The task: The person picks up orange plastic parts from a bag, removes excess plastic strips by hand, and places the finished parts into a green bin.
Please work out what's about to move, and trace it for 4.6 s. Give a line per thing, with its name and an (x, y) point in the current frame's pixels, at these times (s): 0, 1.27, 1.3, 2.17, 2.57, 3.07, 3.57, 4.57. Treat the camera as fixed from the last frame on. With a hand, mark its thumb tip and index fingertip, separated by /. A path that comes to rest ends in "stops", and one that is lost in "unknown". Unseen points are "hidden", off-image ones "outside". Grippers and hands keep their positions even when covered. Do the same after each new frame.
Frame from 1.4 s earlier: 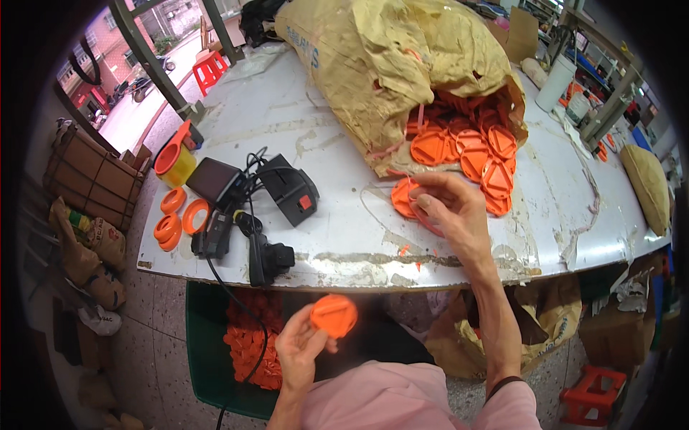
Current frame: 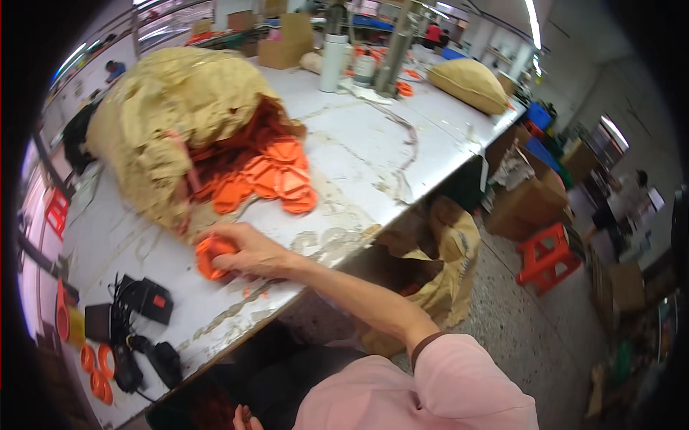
orange plastic disc: (215, 258) (208, 283) (209, 284) (226, 280) (228, 282) (230, 283) (226, 280) (258, 402)
pink plastic strip: hidden (246, 284) (232, 258) (271, 288) (271, 288) (271, 288) (271, 288) (259, 271)
left hand: (257, 418)/(242, 406) (200, 299)/(193, 289) (203, 299)/(194, 288) (215, 298)/(209, 283) (206, 300)/(205, 283) (209, 303)/(206, 283) (219, 300)/(201, 282) (279, 400)/(243, 390)
right hand: (216, 266)/(199, 243) (227, 245)/(213, 233) (232, 242)/(217, 230) (236, 263)/(224, 252) (237, 260)/(228, 254) (238, 259)/(230, 255) (237, 260)/(227, 252) (248, 242)/(243, 231)

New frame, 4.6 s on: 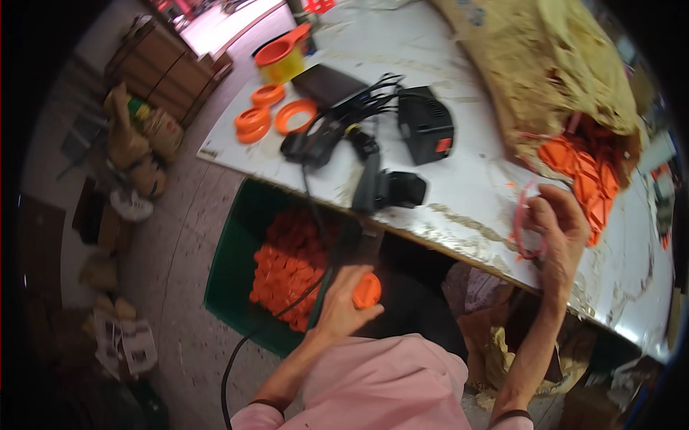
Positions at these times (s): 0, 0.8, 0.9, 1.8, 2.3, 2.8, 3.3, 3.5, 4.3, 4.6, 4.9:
orange plastic disc: hidden hidden hidden (546, 151) (552, 157) (520, 207) (514, 210) (513, 208) (515, 208) (517, 230) (485, 271)
pink plastic strip: (519, 228) (533, 227) (529, 225) (523, 250) stops
left hand: (378, 306)/(368, 268) (320, 296)/(303, 295) (321, 294)/(303, 291) (426, 308)/(443, 292) (489, 241)/(501, 220) (499, 222)/(494, 183) (495, 217)/(490, 184) (495, 216)/(489, 184) (499, 232)/(491, 179) (504, 251)/(522, 194) (471, 291)/(491, 246)
right hand: (539, 201)/(539, 187) (551, 190)/(554, 179) (550, 189)/(553, 179) (540, 163)/(555, 135) (548, 168)/(555, 155) (537, 188)/(516, 204) (527, 230)/(512, 205) (528, 229)/(512, 204) (534, 215)/(517, 196) (529, 219)/(511, 207) (533, 198)/(525, 188)

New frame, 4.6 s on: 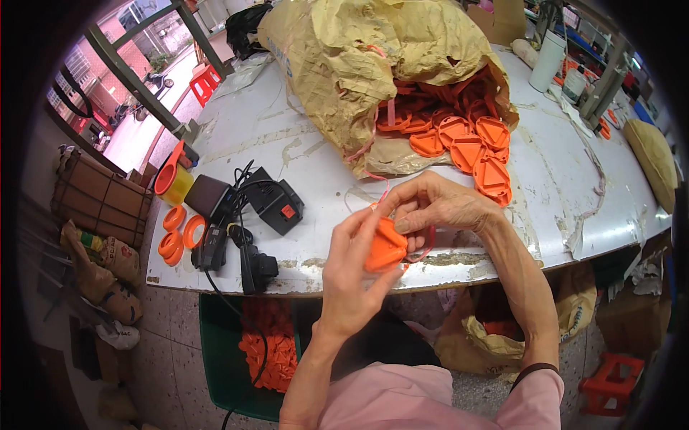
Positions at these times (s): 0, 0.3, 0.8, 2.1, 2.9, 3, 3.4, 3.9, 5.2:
orange plastic disc: (384, 245) (364, 297) (296, 344) hidden hidden hidden hidden hidden hidden
orange plastic disc: hidden hidden hidden (449, 179) (401, 162) (399, 162) (402, 186) (386, 221) (380, 236)
left hand: (394, 266)/(375, 210) (381, 314)/(366, 272) (308, 349)/(289, 334) (326, 349)/(324, 332) (379, 249)/(375, 222) (379, 249)/(375, 222) (373, 244)/(358, 209) (371, 237)/(359, 205) (393, 258)/(363, 205)
right hand: (398, 227)/(383, 222) (401, 202)/(394, 195) (462, 140)/(473, 119) (438, 166)/(443, 141) (409, 195)/(406, 161) (406, 193)/(402, 163) (416, 187)/(410, 172) (407, 220)/(386, 200) (400, 223)/(382, 210)

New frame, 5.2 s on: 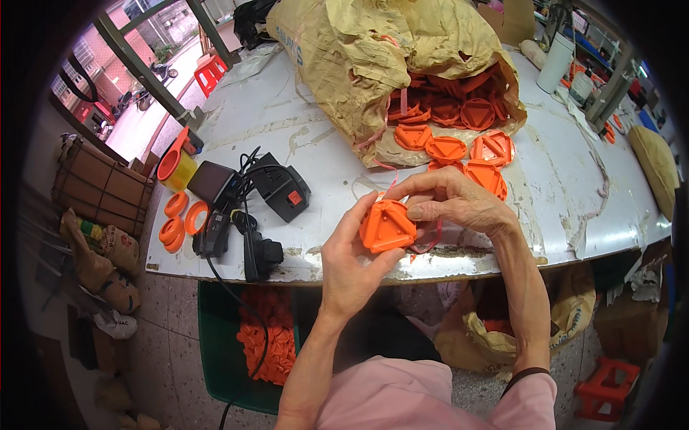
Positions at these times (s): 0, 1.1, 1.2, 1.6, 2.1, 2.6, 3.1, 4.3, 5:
orange plastic disc: (388, 227) (302, 339) (289, 337) hidden hidden hidden hidden hidden hidden
orange plastic disc: hidden hidden hidden hidden hidden (410, 182) (384, 204) (383, 205) (385, 190)
left hand: (400, 249)/(370, 195) (319, 348)/(296, 322) (303, 342)/(282, 326) (301, 365)/(288, 365) (298, 348)/(282, 338) (357, 319)/(348, 286) (401, 235)/(365, 180) (405, 230)/(361, 181) (379, 223)/(351, 182)
right hand: (409, 213)/(390, 201) (442, 159)/(444, 133) (447, 159)/(448, 139) (450, 146)/(450, 128) (458, 139)/(458, 122) (433, 155)/(410, 161) (409, 187)/(383, 184) (412, 203)/(392, 180) (403, 199)/(402, 183)

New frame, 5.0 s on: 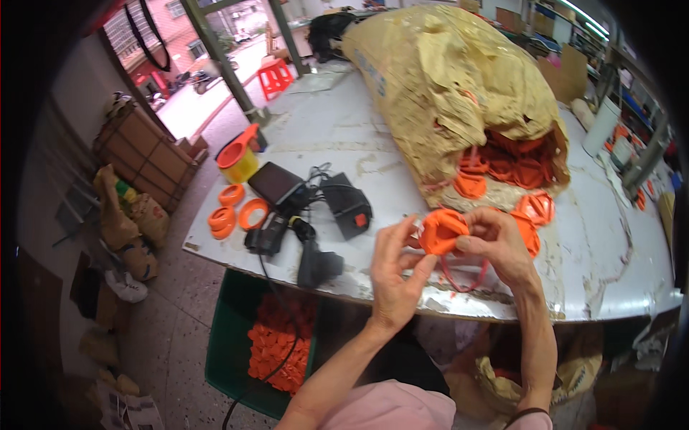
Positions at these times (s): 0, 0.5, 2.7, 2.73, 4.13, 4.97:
orange plastic disc: (444, 232) (436, 249) (309, 356) (309, 356) hidden hidden
orange plastic disc: (492, 222) (492, 222) (509, 215) (508, 217) (464, 252) (458, 252)
left hand: (432, 260)/(416, 218) (450, 270)/(427, 219) (312, 366)/(302, 359) (313, 363)/(304, 355) (455, 264)/(447, 243) (438, 266)/(441, 249)
right hand: (457, 243)/(458, 228) (448, 272)/(454, 262) (508, 211)/(512, 192) (508, 212)/(512, 194) (448, 273)/(445, 220) (480, 238)/(463, 228)

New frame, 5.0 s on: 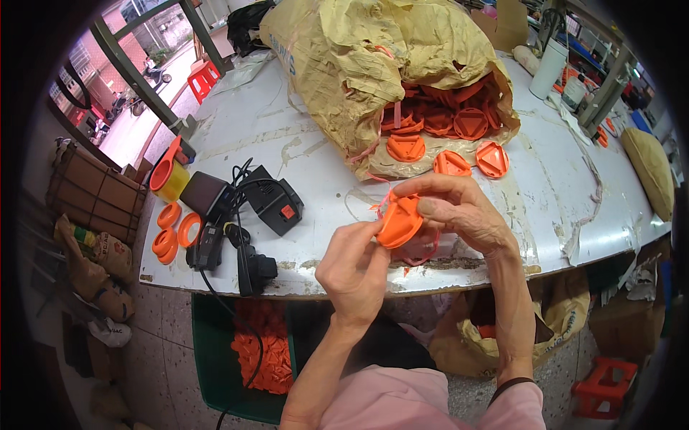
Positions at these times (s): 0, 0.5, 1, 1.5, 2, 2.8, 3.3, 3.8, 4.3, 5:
orange plastic disc: (399, 221) (388, 219) (382, 219) (383, 219) (382, 221) (393, 229) (381, 221) (496, 250) (512, 321) hidden
left hand: (381, 240)/(379, 223) (374, 244)/(360, 207) (368, 240)/(355, 208) (370, 241)/(356, 207) (374, 242)/(353, 207) (376, 237)/(373, 219) (367, 231)/(369, 224) (378, 240)/(371, 216) (378, 243)/(375, 221) (382, 243)/(377, 222)
right hand: (419, 202)/(400, 194) (413, 232)/(396, 195) (411, 224)/(395, 176) (411, 219)/(393, 183) (414, 232)/(393, 188) (416, 213)/(397, 193) (405, 214)/(393, 188) (517, 241)/(510, 222) (526, 315)/(526, 309) (446, 236)/(442, 198)

